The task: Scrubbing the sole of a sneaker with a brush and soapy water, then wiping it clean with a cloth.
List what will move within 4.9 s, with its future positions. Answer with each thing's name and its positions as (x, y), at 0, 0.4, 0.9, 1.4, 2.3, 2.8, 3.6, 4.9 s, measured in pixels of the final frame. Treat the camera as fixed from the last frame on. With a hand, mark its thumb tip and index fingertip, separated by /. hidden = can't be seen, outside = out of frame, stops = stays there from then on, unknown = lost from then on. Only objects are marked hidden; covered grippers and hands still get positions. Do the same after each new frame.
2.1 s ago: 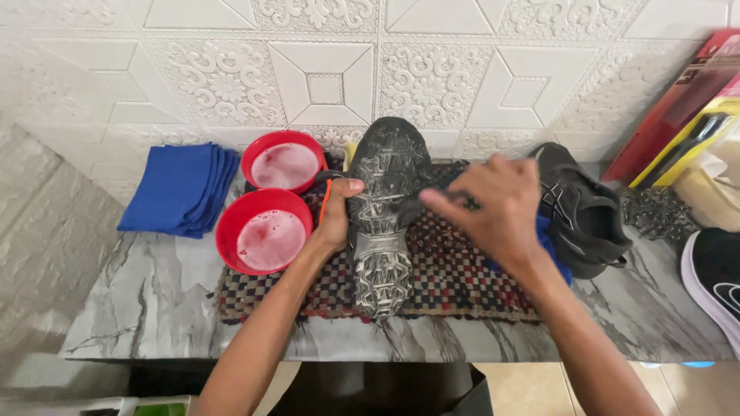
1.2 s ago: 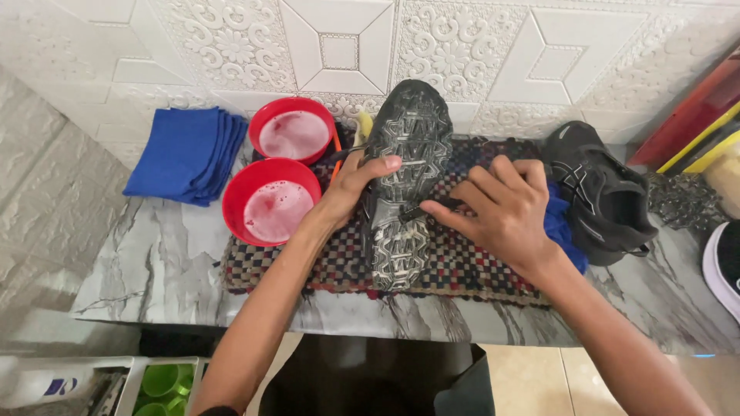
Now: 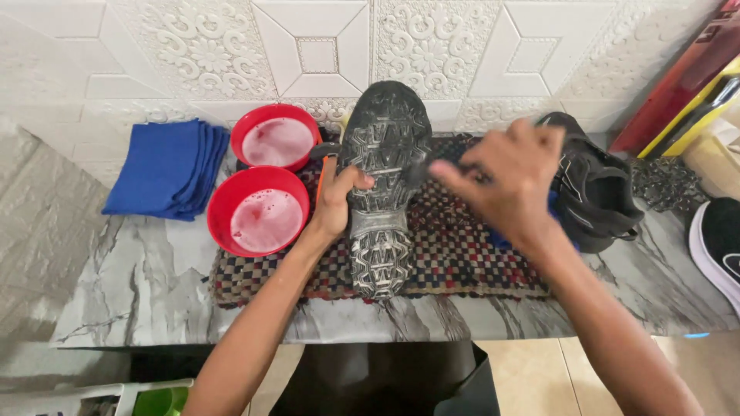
small black scrubbing brush: (465, 171) (450, 181) (451, 159) (459, 134) (447, 97) (432, 128) (389, 153) (387, 133)
left hand: (362, 182)/(359, 182) (367, 187)/(364, 194) (365, 185)/(367, 188) (366, 187)/(368, 189) (367, 186)/(377, 194) (366, 186)/(374, 187) (369, 155)/(376, 155) (359, 144)/(377, 144)
right hand: (433, 165)/(469, 172) (416, 181)/(453, 172) (414, 157)/(449, 146) (422, 128)/(461, 128) (404, 86)/(442, 95) (396, 112)/(437, 117) (370, 162)/(397, 148) (380, 157)/(384, 144)

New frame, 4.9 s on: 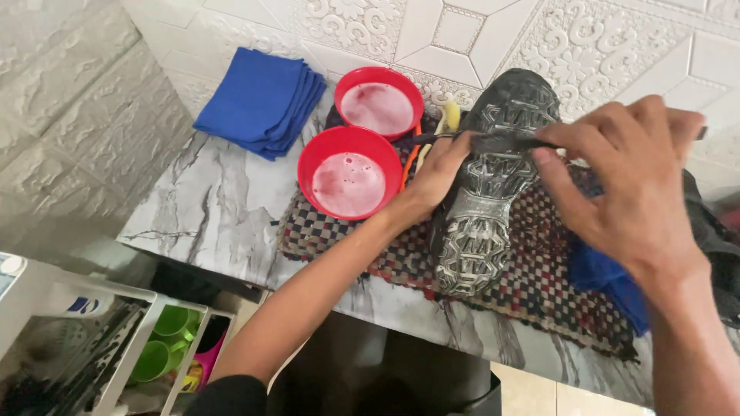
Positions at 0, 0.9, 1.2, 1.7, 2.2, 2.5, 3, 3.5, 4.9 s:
small black scrubbing brush: (549, 139) (515, 215) (519, 229) (577, 173) (518, 247) (516, 236) (509, 257) (540, 224) (563, 264)
left hand: (484, 139)/(498, 144) (477, 141)/(479, 152) (481, 140)/(478, 159) (482, 144)/(486, 154) (482, 147)/(485, 158) (499, 147)/(487, 166) (493, 150)/(486, 168) (495, 145)/(486, 166) (487, 147)/(477, 158)
right hand: (532, 162)/(537, 149) (490, 222)/(508, 218) (485, 240)/(504, 239) (511, 221)/(522, 205) (487, 260)/(501, 249) (493, 255)/(500, 250) (475, 269)/(491, 264) (490, 250)/(505, 238) (516, 275)/(540, 267)

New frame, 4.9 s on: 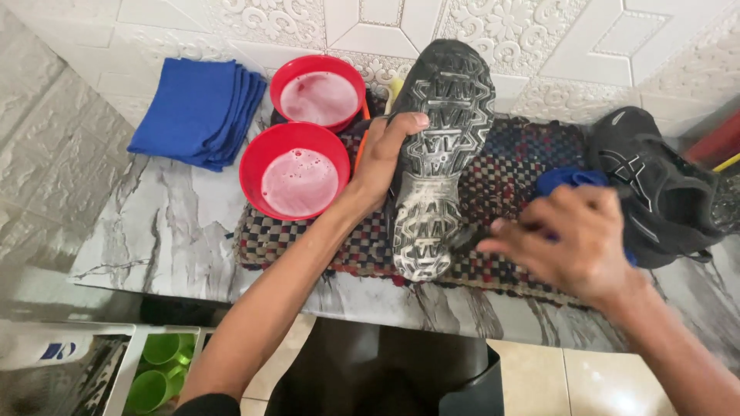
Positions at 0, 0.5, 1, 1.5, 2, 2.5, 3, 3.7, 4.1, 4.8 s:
black sneaker with soapy sole: (438, 158) (442, 161) (448, 164) (442, 165) (447, 170) (440, 173) (437, 178) (443, 174) (433, 171) (433, 174)
small black scrubbing brush: (515, 228) (517, 200) (466, 247) (485, 208) (572, 96) (503, 134) (526, 94) (579, 20) (550, 83) (514, 165)
left hand: (421, 120)/(418, 133) (427, 127)/(433, 133) (430, 128)/(433, 126) (430, 119)/(442, 136) (420, 113)/(427, 125) (414, 101)/(444, 112) (414, 107)/(429, 95) (413, 109)/(424, 97) (408, 103)/(424, 92) (407, 98)/(436, 101)
right hand: (472, 247)/(492, 235) (470, 226)/(486, 220) (435, 256)/(452, 246) (443, 212)/(472, 202) (480, 145)/(528, 145) (447, 163)/(476, 141) (468, 115)/(491, 91) (493, 66)/(523, 51) (485, 134)/(511, 111) (482, 159)/(530, 173)

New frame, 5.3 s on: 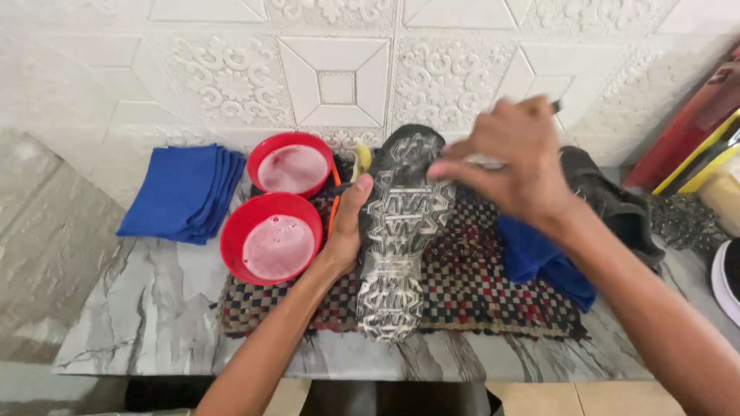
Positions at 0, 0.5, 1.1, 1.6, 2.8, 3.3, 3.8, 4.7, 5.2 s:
black sneaker with soapy sole: (400, 231) (398, 222) (393, 216) (392, 216) (401, 225) (410, 223) (400, 219) (399, 219) (393, 216)
small black scrubbing brush: (476, 148) (438, 224) (494, 151) (442, 174) hidden hidden hidden hidden (440, 198)
crumpled blue cloth: (540, 257) (540, 257) (540, 257) (540, 257) (410, 206) (465, 270) (446, 246) (469, 209) (448, 292)
left hand: (366, 178)/(382, 171) (363, 168)/(391, 161) (357, 146)/(385, 157) (362, 146)/(393, 156) (373, 165)/(368, 198) (381, 167)/(390, 186) (375, 178)/(373, 208) (376, 178)/(386, 195) (369, 171)/(376, 189)
right hand: (442, 149)/(457, 135) (402, 225)/(439, 209) (503, 167)/(503, 159) (434, 184)/(446, 187) (416, 229)/(416, 208) (464, 273)/(459, 244) (455, 259)/(452, 235) (469, 233)/(469, 211) (451, 293)/(447, 267)

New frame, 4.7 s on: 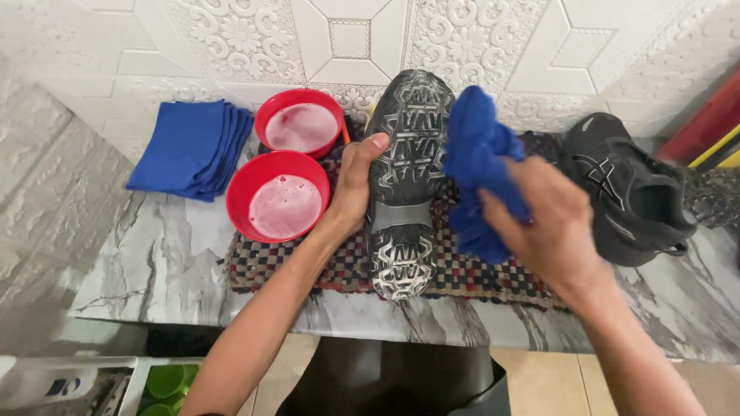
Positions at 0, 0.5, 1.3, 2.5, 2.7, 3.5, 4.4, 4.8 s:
black sneaker with soapy sole: (406, 183) (400, 179) (401, 175) (400, 171) (393, 169) (389, 170) (396, 174) (401, 176)
crumpled blue cloth: (481, 171) (453, 257) (408, 272) (431, 254) (405, 259) (469, 265) (509, 252) (437, 270)
left hand: (383, 137)/(393, 157) (376, 129)/(383, 149) (376, 127)/(383, 156) (375, 123)/(354, 159) (365, 121)/(369, 149) (360, 118)/(360, 147) (366, 127)/(374, 132) (374, 127)/(384, 144)
right hand: (480, 198)/(481, 175) (457, 259)/(454, 232) (416, 302)/(405, 273) (437, 285)/(443, 266) (395, 306)/(408, 273) (464, 273)/(482, 277) (511, 254)/(521, 237) (439, 297)/(444, 281)

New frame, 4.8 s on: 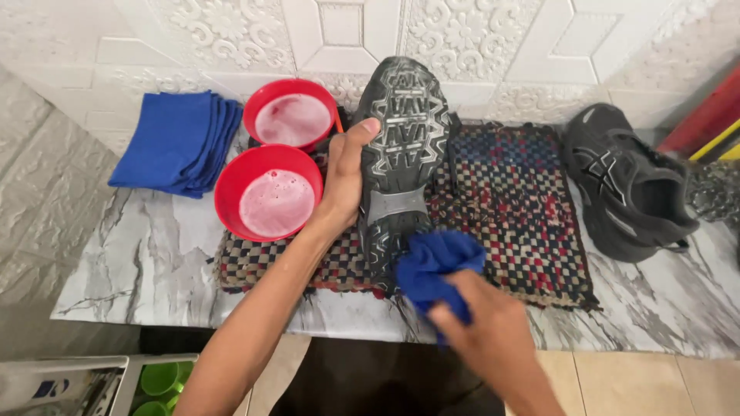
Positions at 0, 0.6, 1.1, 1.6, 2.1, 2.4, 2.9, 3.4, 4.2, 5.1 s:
black sneaker with soapy sole: (400, 173) (400, 172) (396, 170) (394, 166) (387, 168) (384, 170) (394, 174) (400, 174) (395, 171) (395, 170)
crumpled blue cloth: (437, 272) (424, 236) (481, 263) (458, 276) (449, 281) (386, 314) (486, 206) (432, 242) (414, 253) (407, 254)
left hand: (371, 122)/(381, 140) (378, 128)/(392, 149) (365, 124)/(373, 119) (366, 119)/(368, 140) (353, 115)/(351, 144) (349, 117)/(354, 139) (367, 118)/(377, 121) (372, 116)/(383, 142) (361, 124)/(372, 136) (365, 124)/(375, 155)
right hand: (439, 297)/(444, 281) (420, 240)/(437, 243) (482, 258)/(483, 258) (464, 276)/(473, 285) (448, 273)/(451, 281) (391, 315)/(411, 315) (469, 240)/(477, 224) (447, 267)/(428, 251) (434, 290)/(414, 270) (399, 270)/(399, 242)

